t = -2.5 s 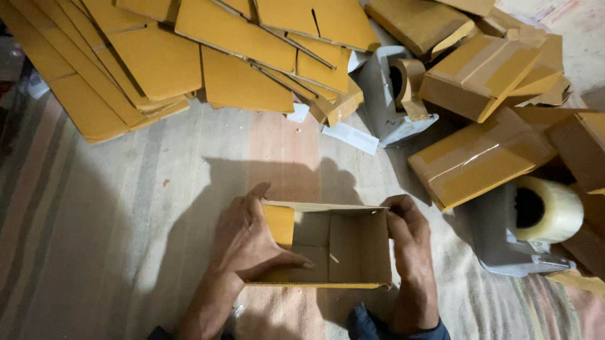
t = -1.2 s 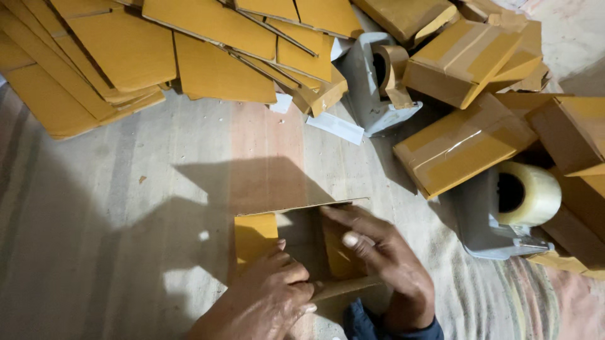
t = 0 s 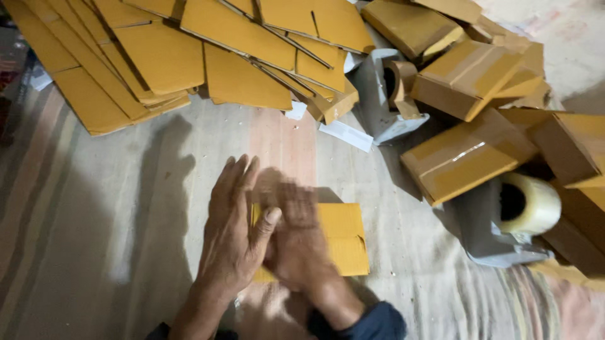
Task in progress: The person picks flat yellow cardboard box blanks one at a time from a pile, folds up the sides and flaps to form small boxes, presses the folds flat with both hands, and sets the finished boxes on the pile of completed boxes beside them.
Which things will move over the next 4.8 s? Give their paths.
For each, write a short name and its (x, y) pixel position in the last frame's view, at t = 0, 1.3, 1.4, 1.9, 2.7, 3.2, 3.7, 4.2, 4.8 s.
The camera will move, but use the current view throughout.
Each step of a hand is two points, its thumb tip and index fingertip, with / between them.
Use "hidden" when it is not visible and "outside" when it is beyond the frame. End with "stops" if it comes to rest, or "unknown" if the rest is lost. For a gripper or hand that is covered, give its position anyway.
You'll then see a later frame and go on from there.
small yellow cardboard box: (308, 241) (305, 229) (301, 229) (297, 236) (294, 237) (296, 233) stops
left hand: (279, 214)/(254, 167) (295, 203)/(278, 187) (286, 204)/(269, 192) (276, 204)/(259, 199) (278, 224)/(259, 191) (272, 228)/(232, 197) (242, 217)/(235, 195) (275, 219)/(266, 187) (300, 282)/(297, 218)
right hand: (262, 238)/(274, 192) (315, 202)/(328, 180) (325, 201)/(338, 183) (324, 205)/(334, 190) (307, 222)/(326, 190) (325, 218)/(352, 193) (252, 204)/(269, 190) (316, 208)/(330, 193) (298, 273)/(321, 211)

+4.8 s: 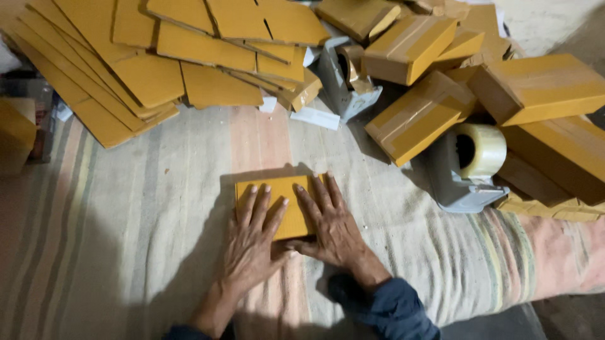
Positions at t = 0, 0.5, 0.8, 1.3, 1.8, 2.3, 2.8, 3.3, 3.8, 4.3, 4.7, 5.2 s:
small yellow cardboard box: (285, 208) (285, 207) (286, 205) (289, 206) (289, 207) (285, 208) (284, 208) (284, 207) (287, 209) (285, 212) (283, 183) (275, 211)
left hand: (293, 251)/(283, 196) (281, 242)/(266, 191) (281, 207)/(262, 179) (279, 198)/(259, 173) (276, 192)/(257, 167) (270, 191)/(245, 169) (263, 192)/(245, 176) (262, 190)/(246, 177) (271, 202)/(230, 184) (269, 219)/(232, 185) (252, 202)/(231, 165) (253, 208)/(246, 197)
right hand: (287, 241)/(299, 185) (299, 233)/(319, 182) (291, 204)/(317, 172) (294, 193)/(311, 166) (290, 191)/(307, 162) (294, 186)/(316, 158) (302, 184)/(327, 157) (303, 184)/(325, 157) (306, 186)/(333, 176) (307, 194)/(321, 185) (318, 207)/(320, 166) (291, 220)/(311, 181)

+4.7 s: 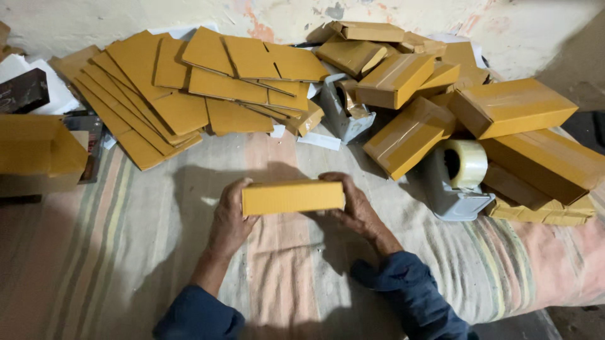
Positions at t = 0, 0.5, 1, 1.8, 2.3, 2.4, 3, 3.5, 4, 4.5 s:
small yellow cardboard box: (292, 197) (285, 225) (293, 227) (293, 225) (290, 226) (289, 227) (293, 224) stops
left hand: (264, 216)/(246, 182) (265, 222)/(258, 213) (271, 212)/(260, 199) (284, 201)/(277, 194) (272, 196)/(262, 197) (279, 199)/(268, 196) (275, 210)/(262, 191) stops
right hand: (323, 216)/(324, 181) (299, 232)/(317, 197) (311, 204)/(326, 182) (297, 199)/(308, 192) (305, 198)/(312, 195) (297, 202)/(304, 197) (303, 203)/(316, 186) stops

